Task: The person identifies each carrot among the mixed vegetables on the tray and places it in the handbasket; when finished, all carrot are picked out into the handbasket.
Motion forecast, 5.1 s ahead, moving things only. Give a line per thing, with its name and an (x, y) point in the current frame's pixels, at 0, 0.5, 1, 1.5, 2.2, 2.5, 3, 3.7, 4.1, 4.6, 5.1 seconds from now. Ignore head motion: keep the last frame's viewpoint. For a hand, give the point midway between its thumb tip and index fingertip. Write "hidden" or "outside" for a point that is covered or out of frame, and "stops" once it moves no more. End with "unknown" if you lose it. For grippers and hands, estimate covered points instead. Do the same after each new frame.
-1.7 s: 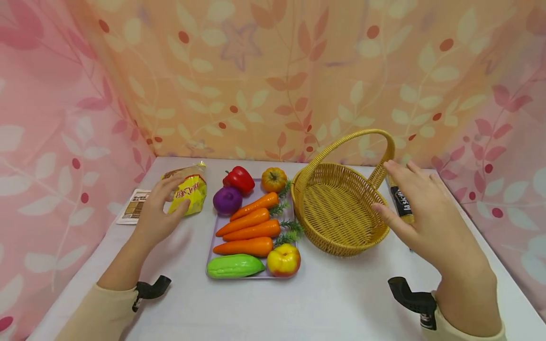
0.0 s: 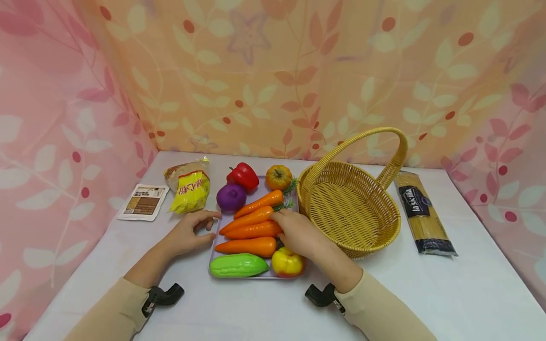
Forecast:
orange toy carrot: (255, 230) (255, 220) (291, 207) (369, 202) (384, 188) (363, 188) (352, 199) (356, 204) stops
right hand: (273, 227) (274, 220) (318, 212) (393, 212) (396, 200) (373, 200) (359, 211) (374, 193) (372, 186) (326, 202) (272, 233)

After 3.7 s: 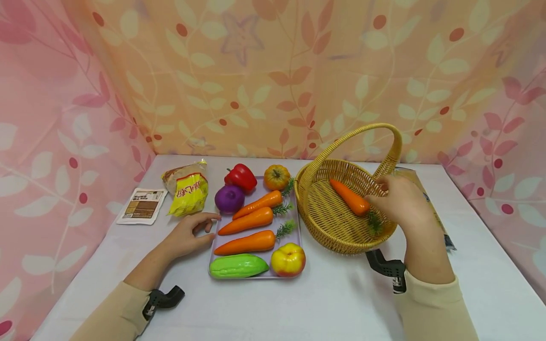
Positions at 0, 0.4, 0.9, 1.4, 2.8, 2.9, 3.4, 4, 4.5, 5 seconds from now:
orange toy carrot: (248, 243) (248, 243) (248, 243) (248, 243) (254, 232) (263, 232) (333, 213) (388, 191) (353, 191) (334, 197)
right hand: (371, 190) (368, 182) (323, 199) (270, 232) (274, 231) (285, 230) (359, 220) (406, 198) (363, 197) (343, 203)

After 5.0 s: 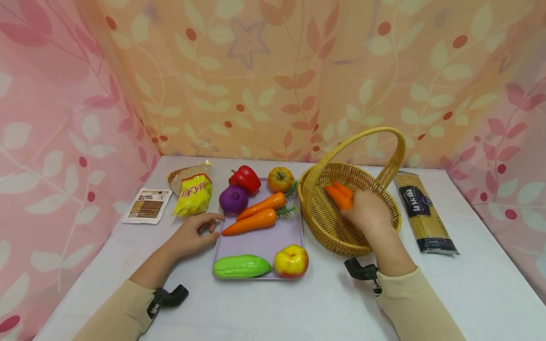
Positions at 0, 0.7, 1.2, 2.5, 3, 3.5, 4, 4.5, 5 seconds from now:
orange toy carrot: (253, 222) (253, 222) (253, 222) (254, 227) (255, 235) (299, 235) (389, 194) (375, 189) (359, 199)
right hand: (346, 206) (349, 201) (340, 197) (269, 227) (268, 236) (320, 237) (413, 204) (389, 200) (371, 212)

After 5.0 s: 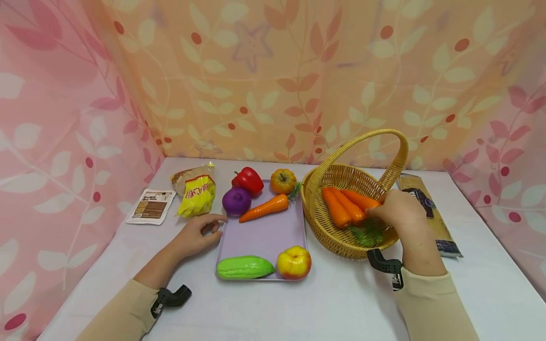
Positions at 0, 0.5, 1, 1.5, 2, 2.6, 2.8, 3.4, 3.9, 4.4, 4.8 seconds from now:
orange toy carrot: (362, 201) (343, 205) stops
orange toy carrot: (266, 207) (266, 207) (266, 207) (266, 207) (266, 207) (261, 211) (261, 211) (257, 230) (256, 234) (269, 228) (306, 221)
right hand: (374, 214) (356, 224) (364, 208) (363, 193) (299, 211) (266, 211) (270, 210) (271, 231) (262, 235) (281, 231) (323, 226)

